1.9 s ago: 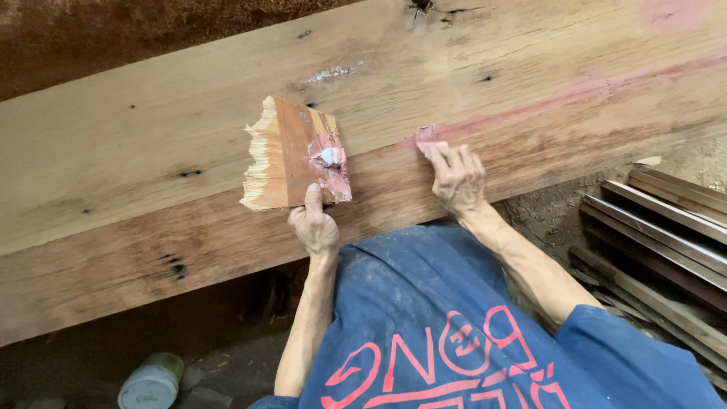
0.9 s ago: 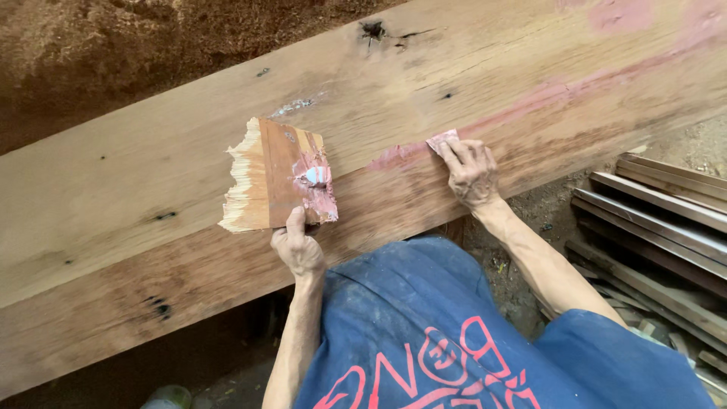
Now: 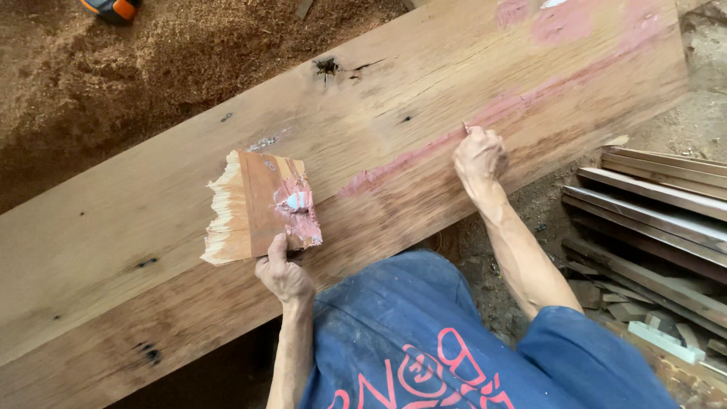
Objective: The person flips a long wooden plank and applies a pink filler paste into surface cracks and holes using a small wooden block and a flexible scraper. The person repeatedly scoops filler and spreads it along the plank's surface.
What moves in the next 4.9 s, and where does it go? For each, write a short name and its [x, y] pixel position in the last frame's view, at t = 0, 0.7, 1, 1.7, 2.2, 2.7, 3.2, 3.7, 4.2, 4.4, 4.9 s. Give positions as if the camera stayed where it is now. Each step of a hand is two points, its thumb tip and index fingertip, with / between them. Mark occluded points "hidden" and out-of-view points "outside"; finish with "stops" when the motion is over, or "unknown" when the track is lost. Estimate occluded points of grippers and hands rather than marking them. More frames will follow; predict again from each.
jagged wooden palette with pink filler: [261, 207] [255, 203] [252, 205] [279, 197] [304, 180] [310, 183] [307, 180] [305, 180] [309, 166] [301, 166] [355, 180]
small flexible scraper: [467, 130] [308, 219] [286, 228] [425, 137] [422, 118] [413, 120] [436, 92] [446, 91] [419, 97] [386, 130] [459, 107]
left hand: [277, 236]/[287, 229] [278, 236]/[292, 233] [276, 243]/[291, 239] [305, 229]/[315, 225] [328, 214]/[340, 213] [333, 211]/[344, 208] [330, 213]/[342, 214] [324, 207]/[333, 204] [324, 195]/[331, 189] [317, 196]/[324, 189] [374, 207]/[381, 202]
right hand: [474, 132]/[471, 135] [320, 224]/[312, 213] [303, 236]/[283, 223] [435, 146]/[424, 131] [434, 133]/[423, 120] [416, 129]/[410, 117] [441, 102]/[437, 94] [449, 101]/[448, 88] [414, 111]/[422, 99] [385, 136]/[388, 136] [464, 115]/[452, 102]

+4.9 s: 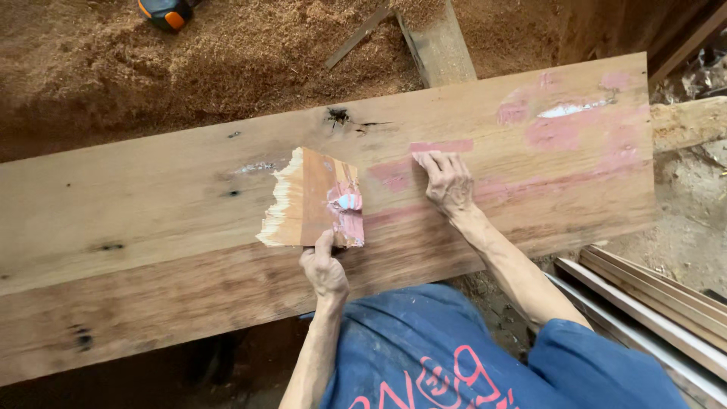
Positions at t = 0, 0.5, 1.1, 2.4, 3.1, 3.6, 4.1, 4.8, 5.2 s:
jagged wooden palette with pink filler: [312, 201] [327, 197] [351, 195] [274, 202] [285, 202] [313, 187] [327, 187] [347, 178] [327, 179]
small flexible scraper: [423, 158] [448, 154] [514, 146] [394, 156] [385, 177] [433, 162] [470, 153] [545, 138] [482, 140]
left hand: [324, 230]/[333, 228] [341, 229]/[350, 230] [362, 223]/[370, 222] [288, 235]/[301, 230] [297, 232]/[312, 227] [324, 222]/[336, 221] [335, 220]/[343, 214] [351, 212]/[355, 209] [335, 208]/[342, 208]
right hand: [426, 166]/[417, 152] [454, 162]/[447, 149] [517, 153]/[512, 147] [399, 172]/[394, 161] [392, 183]/[383, 170] [440, 168]/[433, 156] [480, 153]/[472, 141] [543, 148]/[544, 139] [473, 140]/[474, 142]

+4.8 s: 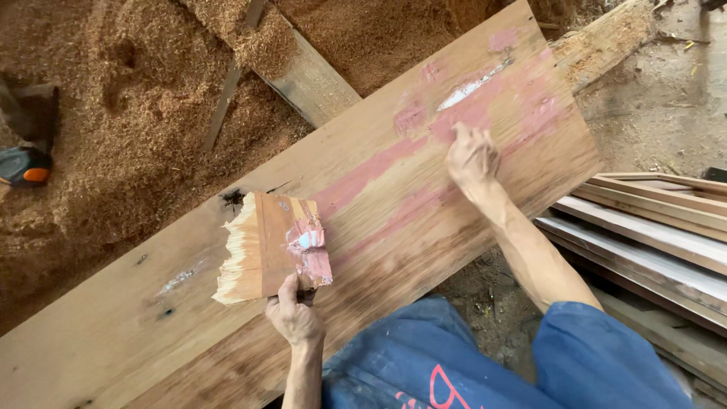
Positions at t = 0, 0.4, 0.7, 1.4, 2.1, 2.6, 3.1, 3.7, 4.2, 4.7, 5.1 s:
jagged wooden palette with pink filler: [273, 247] [252, 255] [217, 280] [189, 316] [214, 312] [201, 316] [197, 307] [214, 302] [214, 301] [209, 300] [221, 300]
small flexible scraper: [457, 130] [398, 153] [356, 170] [241, 313] [246, 323] [298, 189] [312, 191] [304, 193] [302, 217] [307, 199] [329, 202]
left hand: [287, 277]/[292, 272] [270, 280]/[278, 276] [241, 308]/[248, 298] [208, 342]/[224, 326] [234, 346]/[255, 336] [216, 345]/[249, 342] [215, 338]/[248, 344] [232, 331]/[262, 348] [231, 329]/[262, 344] [227, 331]/[258, 336] [234, 325]/[264, 332]
right hand: [458, 140]/[457, 129] [392, 155]/[394, 155] [361, 176]/[365, 175] [258, 318]/[239, 310] [259, 330]/[242, 322] [307, 201]/[298, 185] [325, 198]/[317, 189] [312, 200]/[314, 196] [314, 222]/[301, 211] [334, 218]/[317, 207] [344, 215]/[334, 203]

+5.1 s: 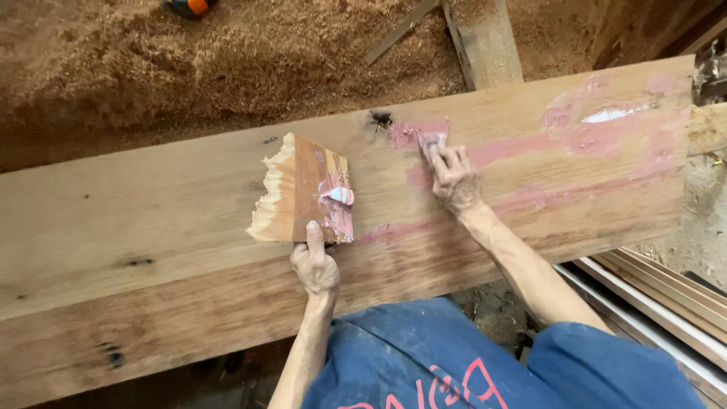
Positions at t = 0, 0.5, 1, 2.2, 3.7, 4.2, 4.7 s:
jagged wooden palette with pink filler: [303, 193] [301, 194] [280, 189] [265, 194] [288, 251] [223, 230] [211, 232]
small flexible scraper: [432, 143] [428, 129] [395, 145] [409, 143] [334, 282] [355, 225] [344, 228]
left hand: [310, 222]/[330, 241] [304, 223]/[324, 240] [286, 224]/[304, 223] [271, 228]/[291, 224] [299, 286]/[319, 291] [227, 264]/[248, 273] [217, 263]/[242, 276]
right hand: [442, 162]/[436, 146] [434, 140]/[432, 137] [405, 162]/[398, 144] [412, 152]/[412, 145] [345, 288]/[334, 278] [362, 243]/[357, 227] [355, 238]/[345, 222]

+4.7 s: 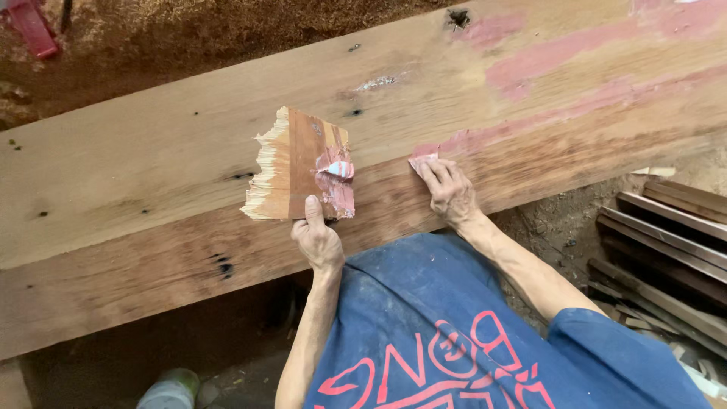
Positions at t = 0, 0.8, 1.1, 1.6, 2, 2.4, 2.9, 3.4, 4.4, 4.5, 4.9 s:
jagged wooden palette with pink filler: [300, 167] [306, 170] [311, 168] [312, 157] [320, 159] [338, 161] [345, 165] [355, 167] [344, 170] [344, 173] [322, 181]
small flexible scraper: [423, 164] [448, 156] [468, 161] [475, 139] [399, 167] [487, 149] [457, 153] [472, 156] [543, 125] [530, 129] [424, 175]
left hand: [309, 196]/[331, 211] [310, 199]/[330, 213] [312, 196]/[329, 201] [312, 189]/[329, 190] [321, 189]/[336, 192] [339, 190]/[354, 195] [352, 194]/[368, 201] [359, 193]/[374, 202] [349, 197]/[356, 193] [345, 198]/[354, 196] [327, 209]/[344, 211]
right hand: [434, 173]/[424, 157] [458, 171]/[451, 156] [476, 163]/[471, 154] [470, 155]/[470, 154] [411, 168]/[411, 167] [488, 161]/[491, 147] [467, 173]/[460, 158] [479, 165]/[473, 152] [543, 135]/[539, 138] [528, 138]/[526, 142] [428, 185]/[429, 184]

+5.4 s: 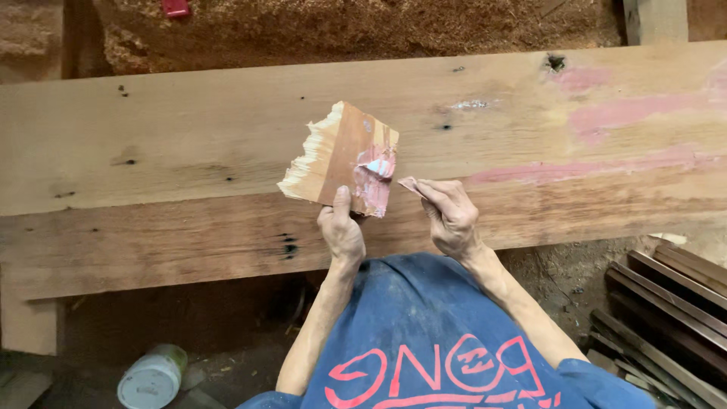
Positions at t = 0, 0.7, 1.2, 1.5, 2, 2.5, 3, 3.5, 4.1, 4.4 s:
jagged wooden palette with pink filler: [344, 161] [396, 170] [410, 162] [381, 148] [330, 121] [339, 126] [289, 132] [287, 140] [293, 140] [295, 144]
small flexible scraper: [412, 187] [431, 215] [461, 184] [433, 174] [414, 190] [404, 169] [426, 151] [429, 136] [427, 120] [435, 125]
left hand: [340, 189]/[356, 189] [405, 208]/[411, 211] [401, 183]/[414, 175] [376, 169]/[388, 165] [328, 149]/[343, 155] [344, 164]/[357, 178] [302, 162]/[321, 184] [293, 165]/[310, 183] [298, 167]/[314, 195] [301, 169]/[315, 199]
right hand: [423, 193]/[417, 181] [445, 221]/[439, 212] [463, 195]/[468, 183] [438, 186]/[441, 172] [427, 199]/[425, 183] [418, 180]/[415, 169] [435, 159]/[432, 146] [442, 146]/[433, 129] [443, 142]/[433, 121] [456, 144]/[443, 123]

